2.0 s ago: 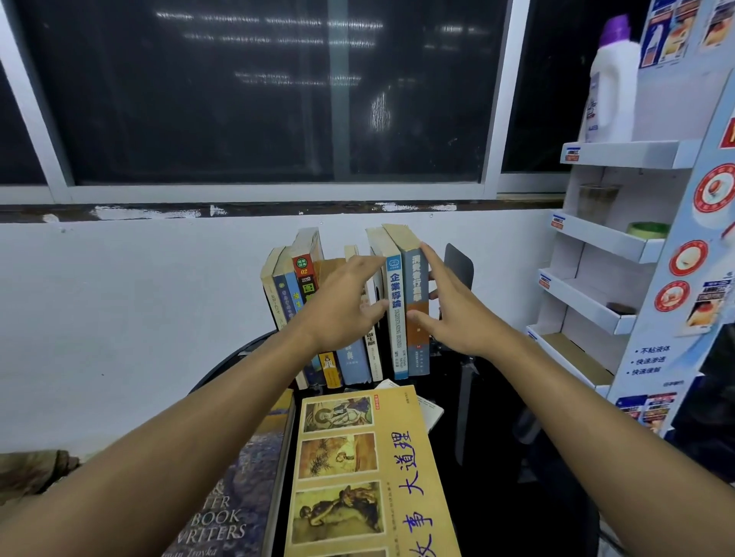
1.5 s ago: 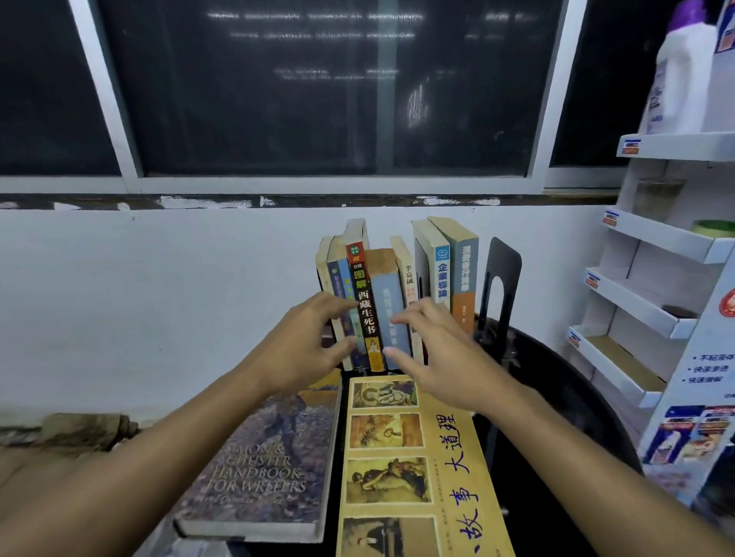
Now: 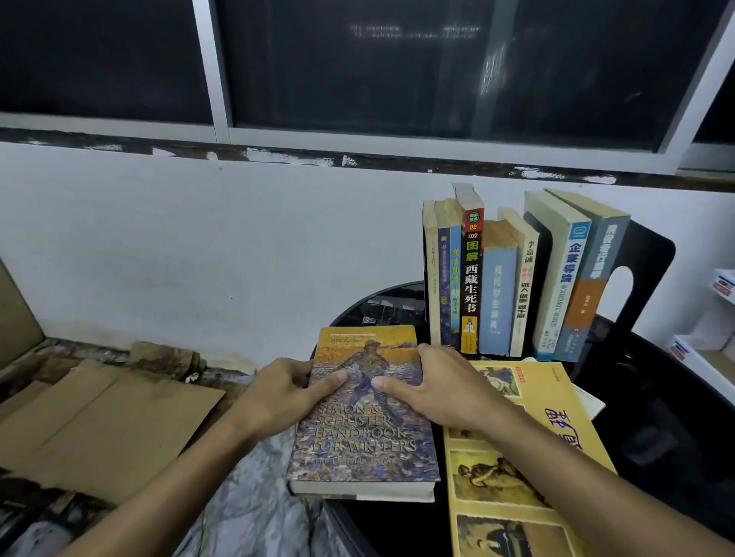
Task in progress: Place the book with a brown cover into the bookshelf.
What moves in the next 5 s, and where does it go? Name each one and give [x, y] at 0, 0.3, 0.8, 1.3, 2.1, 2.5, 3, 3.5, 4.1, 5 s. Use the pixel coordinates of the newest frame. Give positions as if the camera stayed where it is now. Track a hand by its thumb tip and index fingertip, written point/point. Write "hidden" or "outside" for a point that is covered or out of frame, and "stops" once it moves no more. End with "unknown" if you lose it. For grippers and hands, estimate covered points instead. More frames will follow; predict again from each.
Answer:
brown hardcover writers' handbook: [365, 408] [364, 391] [360, 340] [364, 343] [427, 353] [448, 359] [458, 313] [680, 285] outside [682, 274]
left hand: [347, 369]/[324, 396] [342, 360]/[322, 347] [332, 351]/[305, 276] [342, 357]/[312, 282] [420, 406]/[415, 335] [466, 409]/[433, 330] [473, 377]/[437, 298] [539, 251]/[566, 211] [612, 247]/[623, 204] [601, 243]/[600, 220]
right hand: [371, 379]/[406, 374] [375, 362]/[400, 329] [383, 336]/[418, 273] [374, 329]/[402, 303] [385, 351]/[425, 305] [428, 326]/[478, 311] [457, 288]/[497, 289] [716, 214]/outside outside [691, 215]/outside

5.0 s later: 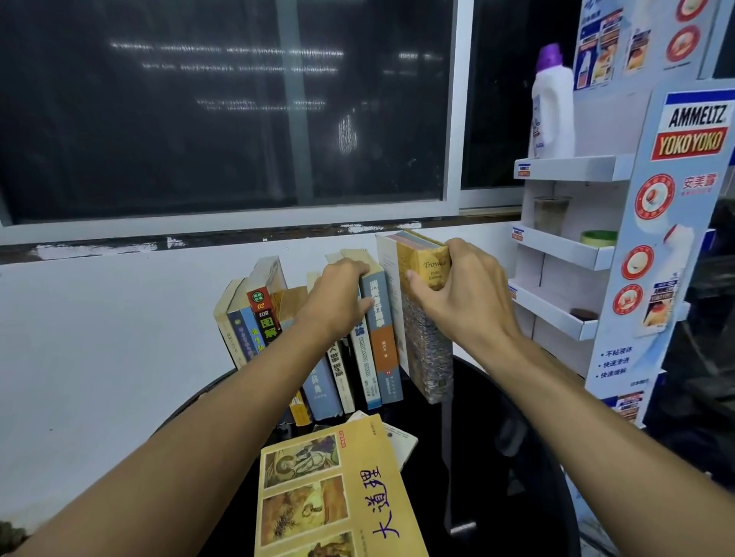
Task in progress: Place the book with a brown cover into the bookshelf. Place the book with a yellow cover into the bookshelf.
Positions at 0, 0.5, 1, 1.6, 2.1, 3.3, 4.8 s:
brown hardcover writers' handbook: [419, 316] [403, 313] [407, 326] [408, 334] [407, 336] [406, 312] [406, 312]
yellow paperback book: [333, 505] [333, 505] [333, 505] [333, 505] [333, 505] [333, 505] [335, 476]
left hand: [374, 296]/[372, 276] [375, 297]/[371, 279] [376, 294]/[372, 267] [377, 296]/[374, 263] [380, 295]/[375, 267] [284, 474]/[277, 437] [261, 449]/[250, 395]
right hand: [411, 269]/[439, 266] [401, 282]/[424, 276] [403, 296]/[425, 292] [413, 313]/[410, 277] [411, 314]/[402, 277] [374, 461]/[388, 433] [356, 428]/[390, 368]

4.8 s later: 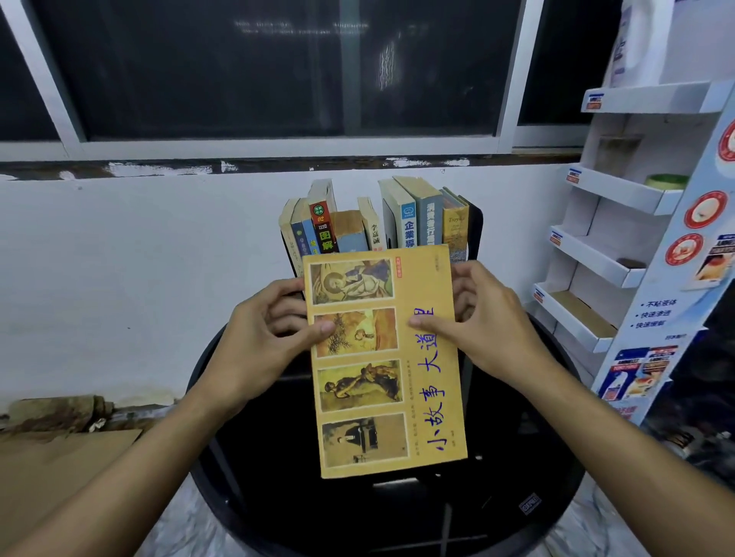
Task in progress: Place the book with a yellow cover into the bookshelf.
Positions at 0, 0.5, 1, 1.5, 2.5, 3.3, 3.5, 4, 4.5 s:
yellow paperback book: [385, 359] [391, 342] [421, 373] [455, 360] [510, 324] [417, 247] [400, 242] [397, 245] [396, 236]
left hand: [329, 326]/[317, 287] [355, 336]/[349, 291] [423, 350]/[422, 295] [504, 398]/[451, 298] [383, 231]/[382, 186] [365, 247]/[364, 225] [361, 247]/[368, 232] [365, 245]/[370, 228] [366, 249]/[365, 224]
right hand: [408, 320]/[439, 276] [427, 310]/[463, 261] [396, 296]/[433, 273] [463, 271]/[494, 281] [528, 207]/[559, 229] [413, 141]/[438, 159] [394, 135]/[419, 152] [390, 140]/[415, 155] [391, 152]/[408, 159]

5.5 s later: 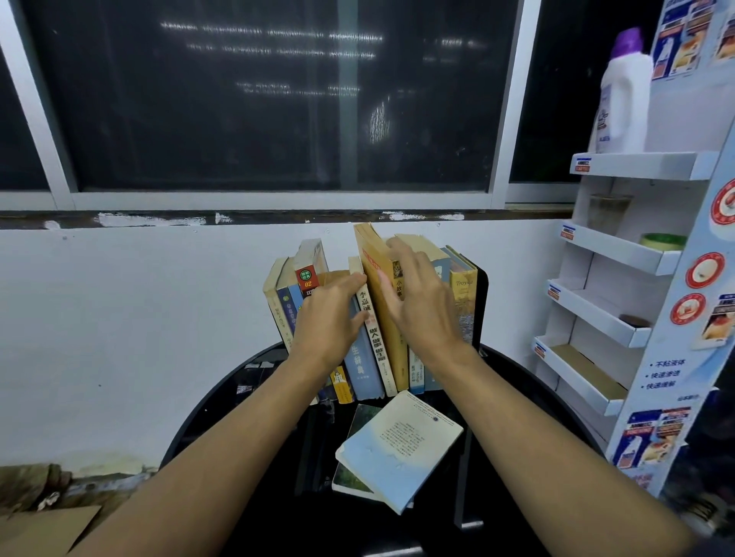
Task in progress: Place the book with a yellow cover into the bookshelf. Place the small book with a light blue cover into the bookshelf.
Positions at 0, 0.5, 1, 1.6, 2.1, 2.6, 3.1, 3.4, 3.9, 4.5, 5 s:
yellow paperback book: [388, 310] [389, 315] [390, 318] [395, 318] [411, 370] stops
small light blue book: [400, 449] [400, 449] [400, 449] [400, 449] [400, 449] [400, 449] [404, 452] [403, 454] [405, 431] [495, 358] [521, 335]
left hand: [370, 311]/[371, 280] [369, 309]/[366, 272] [376, 307]/[370, 268] [381, 308]/[376, 265] [386, 333]/[385, 289] [396, 431]/[387, 390] [402, 466]/[384, 427] [402, 479]/[373, 420] [407, 453]/[381, 383] [465, 298]/[459, 252] [462, 293]/[467, 264]
right hand: [379, 270]/[389, 244] [386, 315]/[382, 251] [382, 304]/[386, 241] [385, 303]/[386, 244] [403, 330]/[409, 270] [453, 439]/[469, 401] [432, 453]/[454, 429] [424, 447]/[442, 427] [424, 417]/[440, 364] [506, 343]/[528, 309] [530, 322]/[546, 285]

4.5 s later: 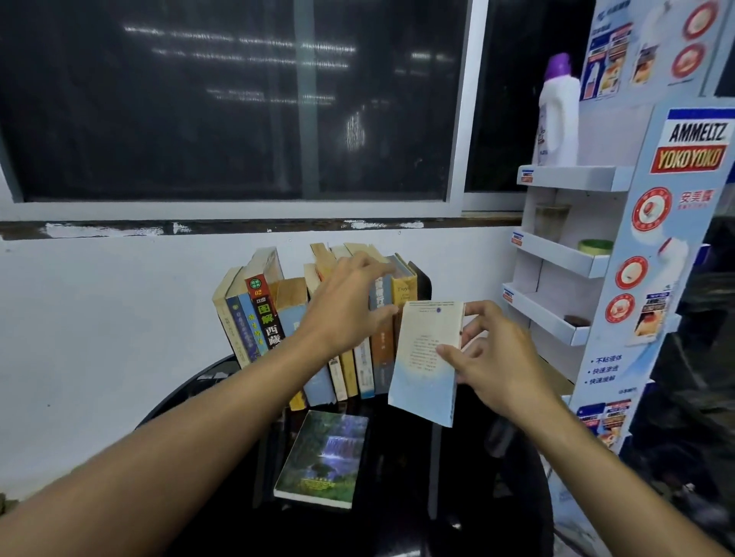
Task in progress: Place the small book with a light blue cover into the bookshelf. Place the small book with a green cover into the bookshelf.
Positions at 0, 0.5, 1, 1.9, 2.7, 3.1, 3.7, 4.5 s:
small light blue book: [426, 359] [450, 337] [436, 313] [418, 332] [418, 345] stops
small green waterfall book: [323, 457] [323, 457] [323, 457] [323, 457] [323, 457] [323, 457] [323, 457] [310, 465]
left hand: [400, 304]/[395, 261] [404, 299]/[408, 272] [395, 301]/[403, 276] [391, 300]/[398, 275] [392, 299]/[399, 276] [393, 299]/[400, 276] [399, 310]/[402, 272] [320, 456]/[306, 436]
right hand: [438, 346]/[458, 313] [459, 325]/[472, 290] [444, 306]/[449, 269] [414, 334]/[426, 298] [423, 363]/[415, 314] [420, 359]/[413, 310] [412, 375]/[427, 310] [332, 469]/[368, 406]

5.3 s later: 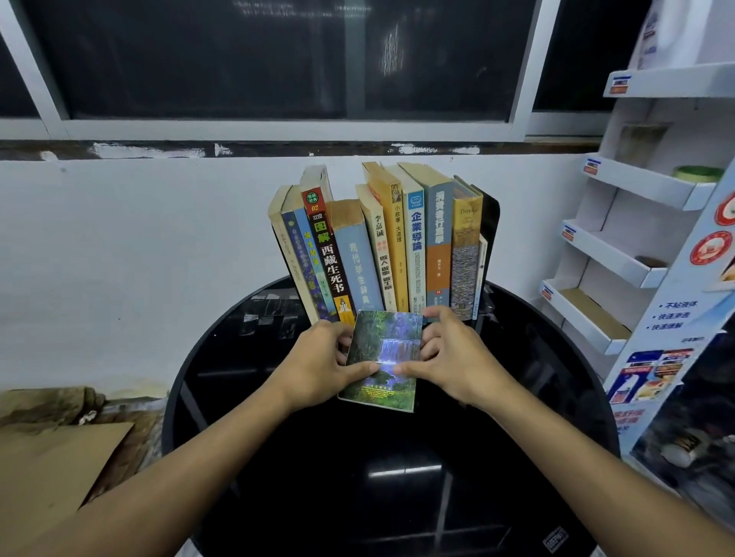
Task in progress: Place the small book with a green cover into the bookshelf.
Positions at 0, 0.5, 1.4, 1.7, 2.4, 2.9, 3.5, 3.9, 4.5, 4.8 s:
small green waterfall book: [384, 359] [417, 317] [518, 283] [521, 269] [508, 210] [495, 219] [486, 250] [484, 274] [485, 284] [483, 284]
left hand: [380, 362]/[357, 327] [416, 322]/[397, 277] [469, 226]/[479, 190] [460, 227]/[469, 194] [449, 227]/[462, 198] stops
right hand: [392, 371]/[420, 311] [430, 294]/[449, 280] [531, 259]/[550, 241] [534, 244]/[553, 223] [517, 188]/[535, 170] [500, 211]/[521, 201] [484, 258]/[496, 234] [480, 273]/[488, 249] [490, 290]/[487, 251] [485, 287]/[483, 251]

